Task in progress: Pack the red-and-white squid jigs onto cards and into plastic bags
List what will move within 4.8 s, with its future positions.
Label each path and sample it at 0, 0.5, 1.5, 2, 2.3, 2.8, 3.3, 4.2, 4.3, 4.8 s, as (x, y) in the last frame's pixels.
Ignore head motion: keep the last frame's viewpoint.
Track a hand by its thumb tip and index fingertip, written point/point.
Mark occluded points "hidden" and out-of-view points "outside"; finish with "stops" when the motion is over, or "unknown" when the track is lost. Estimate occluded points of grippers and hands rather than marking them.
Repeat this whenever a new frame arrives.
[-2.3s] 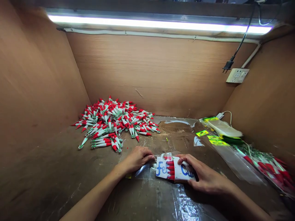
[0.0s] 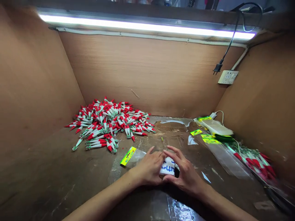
white card sleeve with blue lettering: (168, 166) (141, 123) (175, 118) (183, 136) stops
clear plastic bag with yellow header: (138, 158) (143, 149) (150, 163) (152, 165) (163, 153) (161, 154) (163, 159) (164, 161) stops
bunch of five red-and-white squid jigs: hidden hidden (150, 162) (152, 162) (163, 150) (161, 151) (164, 157) (165, 159) (165, 159) (166, 162)
left hand: (169, 183)/(171, 158) (144, 128)/(146, 117) (146, 141)/(155, 132) (148, 141)/(155, 131) (159, 148)/(158, 146) (161, 149)/(160, 147) (165, 154)/(163, 154) (167, 157)/(162, 155) (167, 157)/(162, 154) (168, 157)/(163, 157)
right hand: (166, 178)/(166, 151) (183, 159)/(185, 139) (179, 113)/(176, 114) (156, 164)/(155, 164) (164, 152)/(163, 152) (164, 153)/(161, 153) (175, 145)/(174, 137) (171, 147)/(166, 144) (171, 148)/(165, 145) (171, 151)/(164, 147)

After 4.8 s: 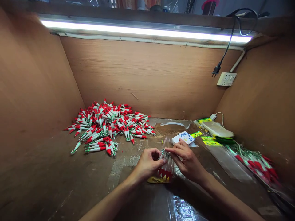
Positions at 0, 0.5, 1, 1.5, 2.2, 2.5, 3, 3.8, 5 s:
clear plastic bag with yellow header: (165, 167) (165, 170) (165, 171) (166, 172) (164, 175) (165, 172) (164, 170) (164, 172) (162, 175)
bunch of five red-and-white squid jigs: (166, 165) (166, 167) (168, 169) (169, 169) (167, 172) (167, 169) (166, 168) (166, 169) (164, 172)
left hand: (168, 160)/(163, 160) (168, 161)/(167, 155) (168, 159)/(165, 156) (168, 159)/(165, 154) (165, 162)/(163, 163) (167, 160)/(165, 158) (168, 157)/(166, 154) (168, 156)/(166, 156) (171, 167)/(168, 155)
right hand: (172, 154)/(164, 150) (171, 154)/(167, 148) (171, 151)/(168, 149) (171, 152)/(171, 155) (169, 155)/(169, 157) (170, 153)/(170, 154) (174, 148)/(168, 147) (173, 153)/(170, 151) (170, 157)/(166, 156)

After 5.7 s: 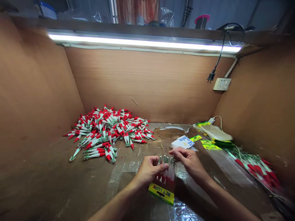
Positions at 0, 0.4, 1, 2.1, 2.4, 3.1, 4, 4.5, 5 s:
clear plastic bag with yellow header: (165, 179) (163, 173) (163, 173) (167, 175) (165, 174) (166, 175) (167, 190) (167, 193) (167, 176)
bunch of five red-and-white squid jigs: (166, 173) (164, 168) (165, 168) (169, 170) (166, 169) (167, 170) (167, 184) (166, 188) (166, 171)
left hand: (169, 164)/(166, 168) (169, 167)/(165, 168) (167, 165)/(161, 167) (170, 166)/(169, 167) (166, 160)/(163, 163) (170, 164)/(167, 161) (161, 159)/(164, 164) (163, 160)/(168, 165) (157, 150)/(161, 148)
right hand: (173, 152)/(169, 155) (174, 150)/(169, 151) (172, 152)/(170, 155) (173, 152)/(173, 155) (173, 152)/(173, 155) (172, 153)/(172, 155) (161, 160)/(154, 156) (165, 145)/(163, 149) (202, 139)/(195, 137)

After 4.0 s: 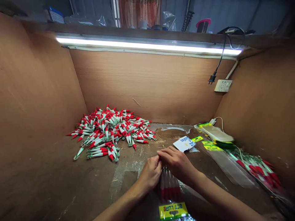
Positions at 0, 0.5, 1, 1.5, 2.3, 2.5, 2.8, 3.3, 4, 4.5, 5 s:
clear plastic bag with yellow header: (170, 188) (170, 192) (169, 175) (173, 187) (171, 192) (170, 193) (169, 194) (169, 195) (155, 205) hidden hidden
bunch of five red-and-white squid jigs: (169, 183) (169, 187) (168, 170) (172, 182) (170, 187) (169, 188) (169, 189) (169, 189) (154, 198) hidden hidden
left hand: (164, 158)/(166, 164) (166, 160)/(170, 164) (160, 149)/(163, 148) (169, 161)/(168, 164) (168, 171)/(168, 164) (171, 182)/(172, 161) (170, 181)/(173, 171) (160, 202)/(168, 175) (152, 189)/(147, 177) unknown
right hand: (164, 159)/(157, 155) (167, 145)/(165, 148) (204, 140)/(197, 137) (174, 162)/(174, 166) (176, 168)/(174, 169) (177, 168)/(175, 170) (178, 171)/(173, 174) (182, 183)/(177, 188) unknown

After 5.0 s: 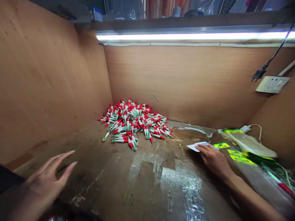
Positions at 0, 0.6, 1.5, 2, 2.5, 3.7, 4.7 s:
white card sleeve with blue lettering: (201, 147) (164, 157) (167, 157) (164, 159) (165, 159) (171, 161) (166, 159)
red-and-white squid jig: hidden (167, 133) (179, 154) (173, 164) hidden (179, 168) hidden
red-and-white squid jig: hidden hidden hidden hidden hidden (187, 144) (176, 163)
left hand: (65, 171)/(69, 158) (161, 171)/(162, 146) (164, 169)/(165, 148) (163, 170)/(166, 146) (162, 171)/(166, 149) (163, 172)/(170, 149) (164, 171)/(167, 146)
right hand: (201, 151)/(194, 147) (169, 138)/(169, 138) (187, 154)/(186, 156) (177, 159)/(173, 161) (153, 133)/(154, 129) (192, 148)/(190, 155) (176, 164)/(176, 168)

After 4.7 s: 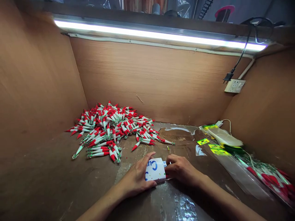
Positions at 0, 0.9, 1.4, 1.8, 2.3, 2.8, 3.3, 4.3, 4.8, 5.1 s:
white card sleeve with blue lettering: (155, 170) (159, 175) (163, 174) (163, 173) (161, 177) (157, 179) (159, 180) stops
red-and-white squid jig: (166, 171) (169, 179) (171, 179) (171, 178) (172, 182) stops
red-and-white squid jig: hidden (173, 146) (176, 154) (170, 167) (172, 176) stops
red-and-white squid jig: hidden hidden hidden hidden hidden (150, 136) (166, 148) (157, 158) (161, 153) (173, 146)
red-and-white squid jig: hidden hidden hidden hidden hidden (147, 138) (162, 149) (152, 158) (136, 145) (140, 147)
left hand: (153, 184)/(156, 154) (154, 192)/(158, 157) (155, 189)/(159, 157) (156, 189)/(159, 156) (157, 195)/(160, 158) (156, 199)/(160, 160) (158, 165)/(156, 152) (157, 163)/(154, 162) (138, 147)/(136, 147) (149, 167)/(150, 151)
right hand: (166, 173)/(167, 177) (179, 143)/(179, 144) (182, 147)/(185, 154) (173, 167)/(172, 164) (169, 156)/(168, 160) (151, 138)/(151, 136) (166, 152)/(166, 151) (156, 167)/(156, 167) (164, 156)/(158, 153) (176, 155)/(172, 154)

